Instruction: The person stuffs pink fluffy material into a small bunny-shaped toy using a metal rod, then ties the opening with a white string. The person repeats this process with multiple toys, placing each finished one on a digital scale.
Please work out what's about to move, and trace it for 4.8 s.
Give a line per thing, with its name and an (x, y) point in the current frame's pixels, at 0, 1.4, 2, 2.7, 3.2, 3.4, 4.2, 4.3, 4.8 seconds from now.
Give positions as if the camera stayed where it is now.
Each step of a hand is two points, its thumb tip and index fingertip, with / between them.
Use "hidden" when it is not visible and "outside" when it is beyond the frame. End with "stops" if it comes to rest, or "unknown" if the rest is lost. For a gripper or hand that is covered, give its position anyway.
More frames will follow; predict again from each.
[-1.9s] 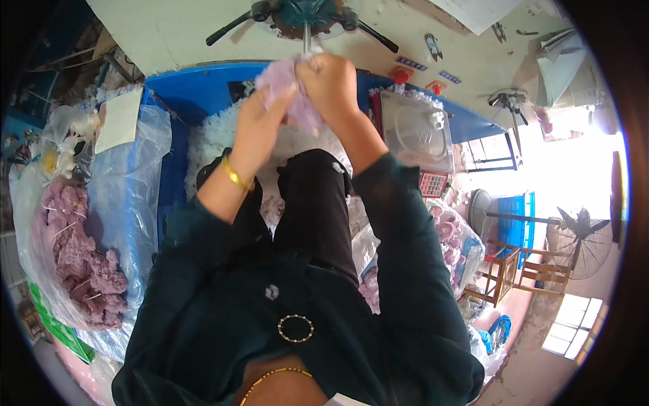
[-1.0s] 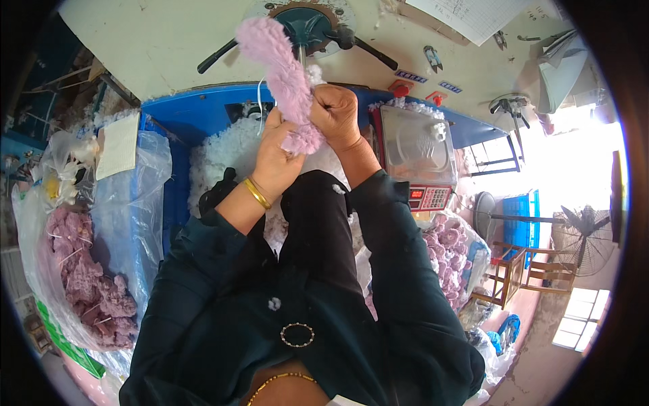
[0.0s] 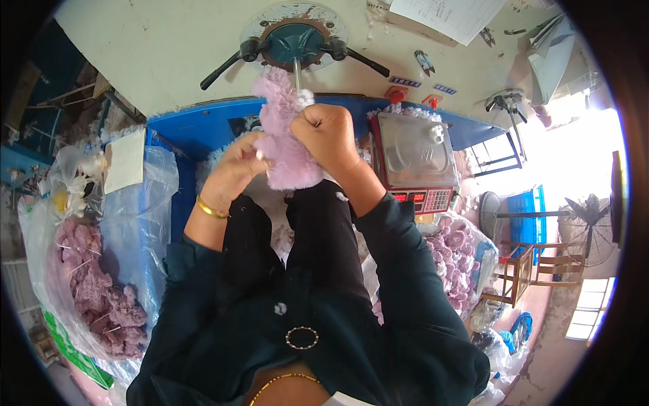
pink plush bunny toy: (285, 134) (281, 130) (287, 135) (310, 145) (306, 147) (362, 158) (422, 159) (411, 153) (348, 198)
left hand: (268, 158)/(276, 139) (297, 157)/(289, 125) (306, 167)/(295, 129) (300, 183)/(283, 140) (294, 201)/(283, 165) (267, 211)/(270, 189) (275, 213)/(277, 208) (286, 215)/(288, 209) (289, 194)/(289, 194)
right hand: (299, 124)/(315, 135) (288, 157)/(302, 107) (288, 168)/(309, 117) (296, 157)/(311, 116) (297, 155)/(304, 119) (360, 167)/(365, 145) (432, 144)/(437, 150) (408, 141)/(409, 140) (360, 222)/(348, 182)

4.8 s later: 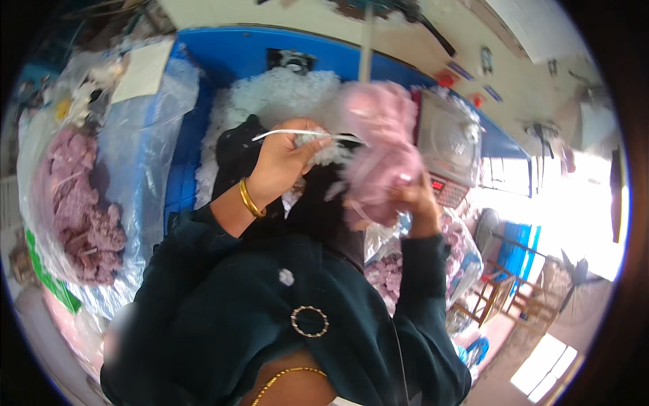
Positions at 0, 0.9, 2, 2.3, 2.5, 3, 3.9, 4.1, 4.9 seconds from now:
pink plush bunny toy: hidden (121, 129) (349, 161) (341, 180) (356, 133) (341, 81) (363, 83) (367, 68) (346, 120)
left hand: (322, 139)/(322, 139) (124, 135)/(118, 121) (313, 175)/(324, 160) (312, 162)/(331, 144) (342, 119)/(342, 98) (340, 55)/(351, 59) (354, 103)/(353, 79) (368, 96)/(355, 64) (327, 96)/(342, 94)
right hand: (388, 192)/(385, 146) (369, 172)/(360, 166) (332, 186)/(332, 155) (347, 183)/(340, 170) (369, 130)/(376, 114) (368, 48)/(384, 53) (387, 43)/(387, 42) (388, 23)/(389, 26) (354, 134)/(339, 120)

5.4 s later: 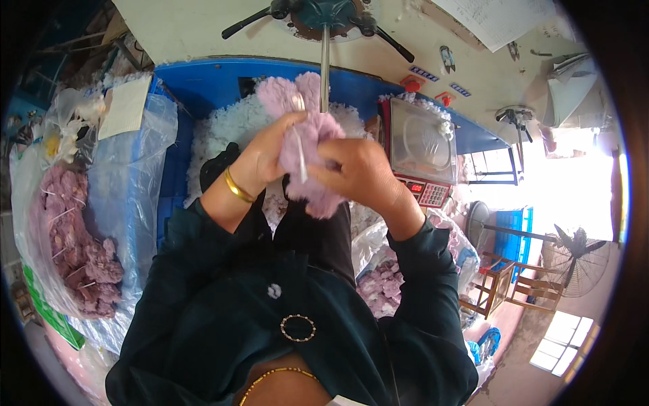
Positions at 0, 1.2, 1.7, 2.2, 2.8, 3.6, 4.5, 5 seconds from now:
pink plush bunny toy: (309, 147) (308, 95) (304, 95) (317, 93) (314, 81) (317, 86) (309, 72) (306, 87)
left hand: (302, 107)/(323, 112) (331, 134)/(321, 126) (320, 100)/(317, 108) (323, 78)/(331, 86) (325, 77)/(331, 77) (324, 121)/(323, 103) (321, 112)/(322, 93) (312, 109)/(318, 85)
right hand: (313, 164)/(332, 160) (313, 64)/(329, 73) (312, 63)/(323, 72) (306, 56)/(319, 57) (311, 45)/(320, 46) (329, 91)/(340, 98) (322, 70)/(333, 85) (321, 72)/(334, 88)

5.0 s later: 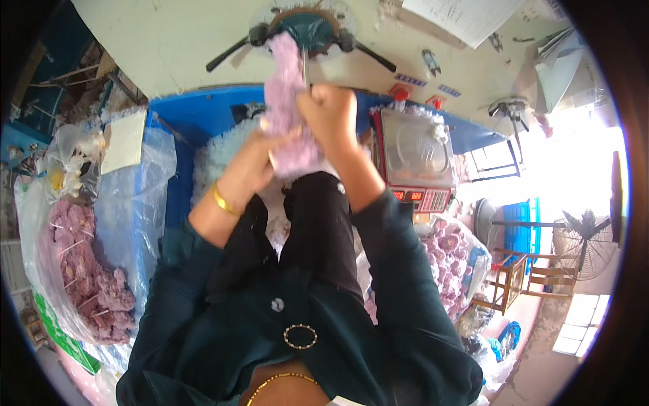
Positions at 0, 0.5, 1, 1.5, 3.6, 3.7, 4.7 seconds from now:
pink plush bunny toy: (288, 112) (298, 132) (291, 113) (283, 114) (333, 171) (314, 171) (365, 176)
bundle of unstuffed pink toy skins: (115, 291) (115, 291) (115, 291) (115, 291) (109, 219) (109, 222) hidden
left hand: (296, 134)/(300, 108) (281, 116)/(297, 127) (304, 124)/(307, 113) (306, 137)/(303, 112) (122, 219)/(116, 228) (122, 219)/(116, 228) (110, 223)/(104, 215)
right hand: (301, 95)/(316, 109) (311, 116)/(329, 126) (301, 146)/(303, 96) (294, 144)/(302, 101) (328, 212)/(345, 160) (320, 197)/(334, 148) (373, 213)/(379, 184)

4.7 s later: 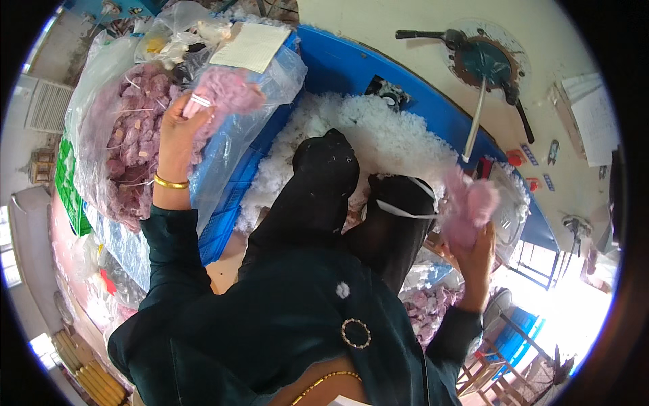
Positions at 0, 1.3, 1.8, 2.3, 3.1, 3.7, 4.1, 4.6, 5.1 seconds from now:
pink plush bunny toy: (219, 99) (422, 182) (428, 181) (451, 144) (450, 141) (467, 131) (452, 150) (441, 162) (464, 112)
left hand: (212, 108)/(209, 97) (414, 192)/(421, 182) (408, 190)/(418, 174) (434, 139)/(442, 133) (447, 124)/(450, 124) (457, 154)/(454, 128) (442, 165)/(443, 142) (431, 135)/(440, 145) (455, 124)/(460, 127)
right hand: (451, 246)/(471, 225) (424, 204)/(417, 183) (423, 216)/(420, 186) (464, 164)/(472, 161) (481, 119)/(483, 120) (492, 98)/(486, 102) (476, 122)/(474, 123) (453, 169)/(441, 164) (466, 116)/(474, 125)

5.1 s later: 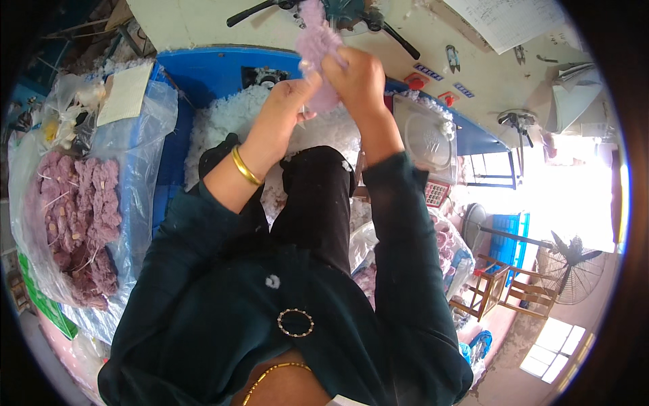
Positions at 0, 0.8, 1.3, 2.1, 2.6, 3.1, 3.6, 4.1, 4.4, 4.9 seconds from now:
pink plush bunny toy: (318, 63) (313, 73) (310, 76) (338, 64) (327, 80) (315, 75) (319, 82) (313, 79) (322, 91) (316, 96)
left hand: (309, 79)/(320, 79) (302, 70)/(307, 81) (324, 104)/(313, 96) (323, 103)/(327, 90) (322, 114)/(323, 98) (320, 123)/(323, 94) (321, 86)/(321, 76) (322, 96)/(323, 84) (319, 109)/(316, 86) (319, 105)/(307, 79)
right hand: (323, 65)/(338, 70) (317, 40)/(329, 47) (322, 52)/(333, 63) (341, 77)/(333, 80) (338, 89)/(333, 94) (335, 83)/(339, 98) (337, 79)/(345, 63) (314, 96)/(333, 71) (306, 117)/(336, 83) (320, 86)/(338, 77)

